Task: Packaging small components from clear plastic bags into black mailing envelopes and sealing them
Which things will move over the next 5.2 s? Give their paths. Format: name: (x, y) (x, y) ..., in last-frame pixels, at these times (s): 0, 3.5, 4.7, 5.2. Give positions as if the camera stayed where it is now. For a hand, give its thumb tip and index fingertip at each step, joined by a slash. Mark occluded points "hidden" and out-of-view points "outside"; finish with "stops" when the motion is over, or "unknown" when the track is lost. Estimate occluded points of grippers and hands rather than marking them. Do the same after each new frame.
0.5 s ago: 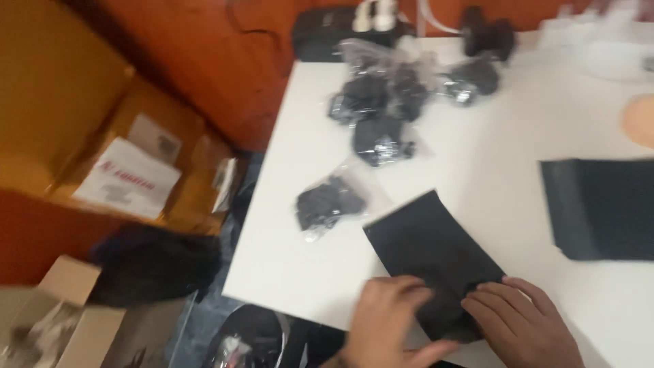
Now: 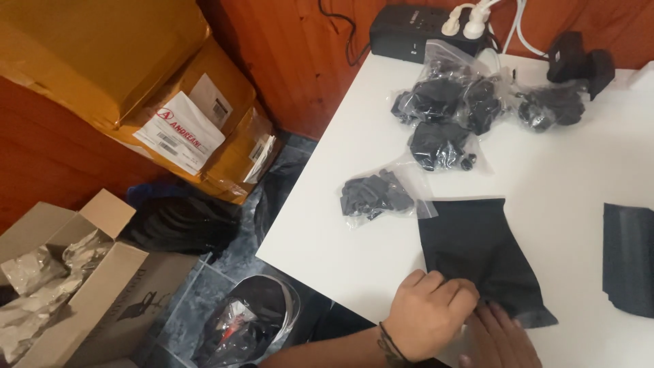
black mailing envelope: (478, 261) (512, 295) stops
clear bag of black components: (380, 195) (391, 267) (440, 296) (453, 346)
left hand: (460, 288)/(468, 296) (398, 302)/(418, 248) (419, 330)/(426, 311) (430, 366)/(451, 307)

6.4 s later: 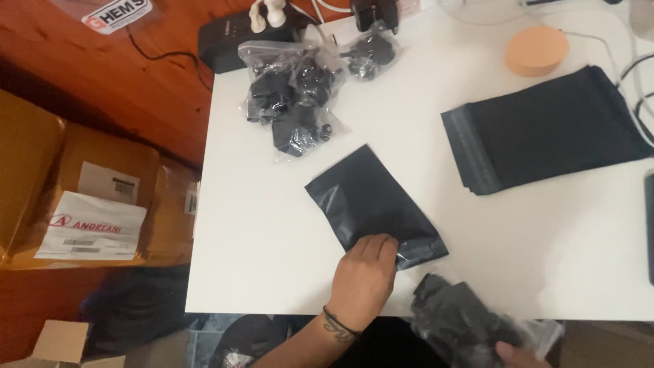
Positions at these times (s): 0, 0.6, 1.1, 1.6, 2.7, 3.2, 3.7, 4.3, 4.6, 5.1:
black mailing envelope: (376, 208) (366, 214) (383, 213) (381, 209) (393, 193) (399, 219) (406, 254) (378, 217) (376, 220) (368, 215)
clear bag of black components: (465, 322) (452, 303) (440, 299) (440, 299) hidden hidden hidden hidden hidden hidden
left hand: (386, 255)/(394, 243) (380, 263)/(384, 259) (365, 272)/(389, 253) (389, 285)/(413, 266) (422, 326)/(439, 288) (318, 231)/(306, 182) (377, 246)/(370, 223) (323, 190)/(310, 178) (336, 223)/(318, 241) (345, 236)/(319, 246)
right hand: (503, 317)/(473, 308) (479, 315)/(438, 332) (464, 317)/(429, 324) (442, 292)/(430, 277) (420, 264)/(407, 254) unknown

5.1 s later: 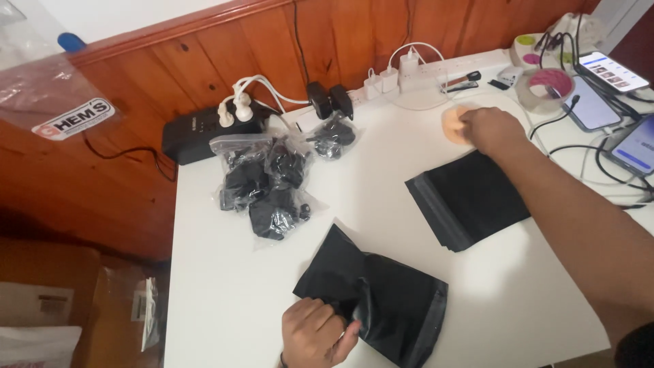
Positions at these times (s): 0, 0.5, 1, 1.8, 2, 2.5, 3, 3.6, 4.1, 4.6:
black mailing envelope: (373, 293) (378, 295) (376, 285) (368, 285) (365, 285) (358, 289) (363, 291) (369, 284) (367, 291) (361, 304)
round orange disc: (459, 123) (586, 297) (504, 343) (423, 330) (416, 330) (409, 331) hidden hidden hidden hidden
left hand: (359, 323)/(329, 339) (389, 347)/(355, 358) (427, 347)/(427, 327) (410, 361)/(409, 319) outside/(405, 324) (388, 326)/(391, 327) (409, 331)/(404, 321) (420, 346)/(425, 328) (398, 355)/(393, 337) (399, 354)/(398, 351)
right hand: (462, 130)/(468, 126) (618, 283)/(592, 270) (509, 360)/(530, 336) (436, 348)/(416, 316) (427, 315)/(409, 308) (429, 339)/(404, 313) (411, 345)/(417, 345) (395, 345)/(404, 355) outside (419, 305)/(389, 302)

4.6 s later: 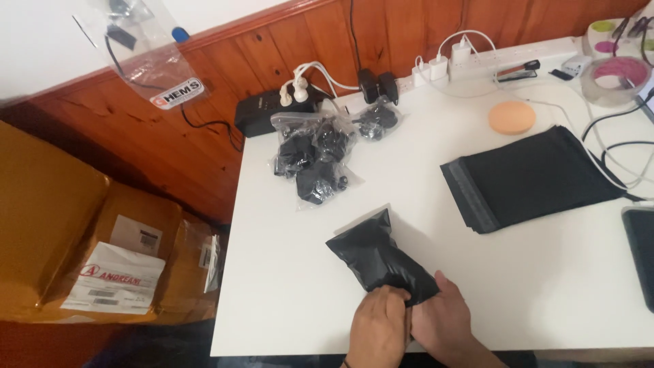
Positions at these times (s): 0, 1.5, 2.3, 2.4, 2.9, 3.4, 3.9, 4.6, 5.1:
black mailing envelope: (381, 261) (411, 266) (414, 262) (412, 261) (416, 264) (422, 267) (395, 243) stops
left hand: (404, 299)/(404, 298) (418, 310)/(407, 289) (437, 302)/(429, 316) (436, 303)/(430, 316) (393, 263)/(393, 252) (405, 268)/(407, 233) (391, 309)/(409, 241) (390, 318)/(375, 286) (383, 315)/(370, 280)

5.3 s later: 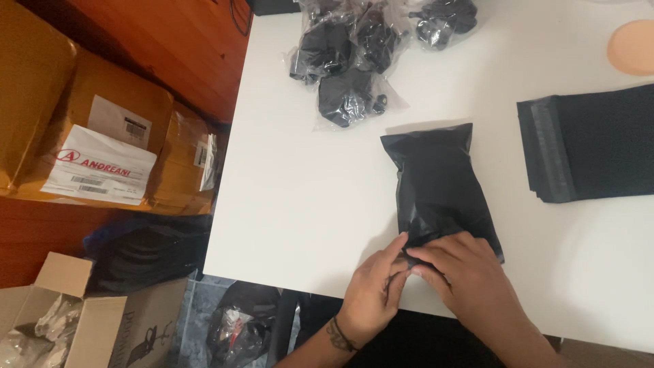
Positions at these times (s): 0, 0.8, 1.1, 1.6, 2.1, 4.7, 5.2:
left hand: (403, 271)/(403, 234) (407, 272)/(410, 240) (408, 272)/(406, 232) (410, 274)/(420, 255) (403, 275)/(400, 248) (232, 319)/(232, 316) (221, 317)/(221, 322)
right hand: (419, 270)/(411, 251) (420, 270)/(415, 259) (421, 270)/(411, 263) (440, 270)/(439, 272) outside unknown

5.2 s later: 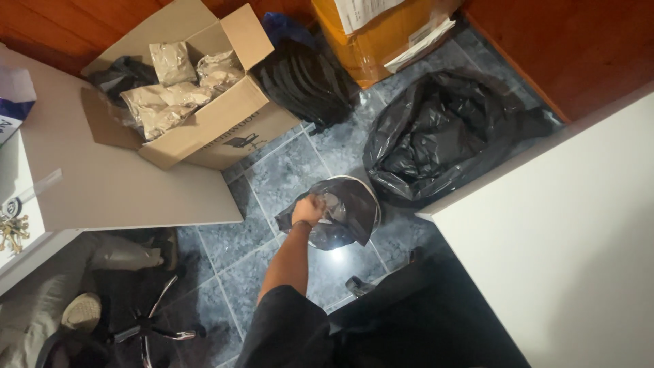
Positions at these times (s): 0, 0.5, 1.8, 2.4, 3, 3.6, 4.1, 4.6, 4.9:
left hand: (324, 201)/(319, 203) (344, 193)/(343, 210) outside outside unknown

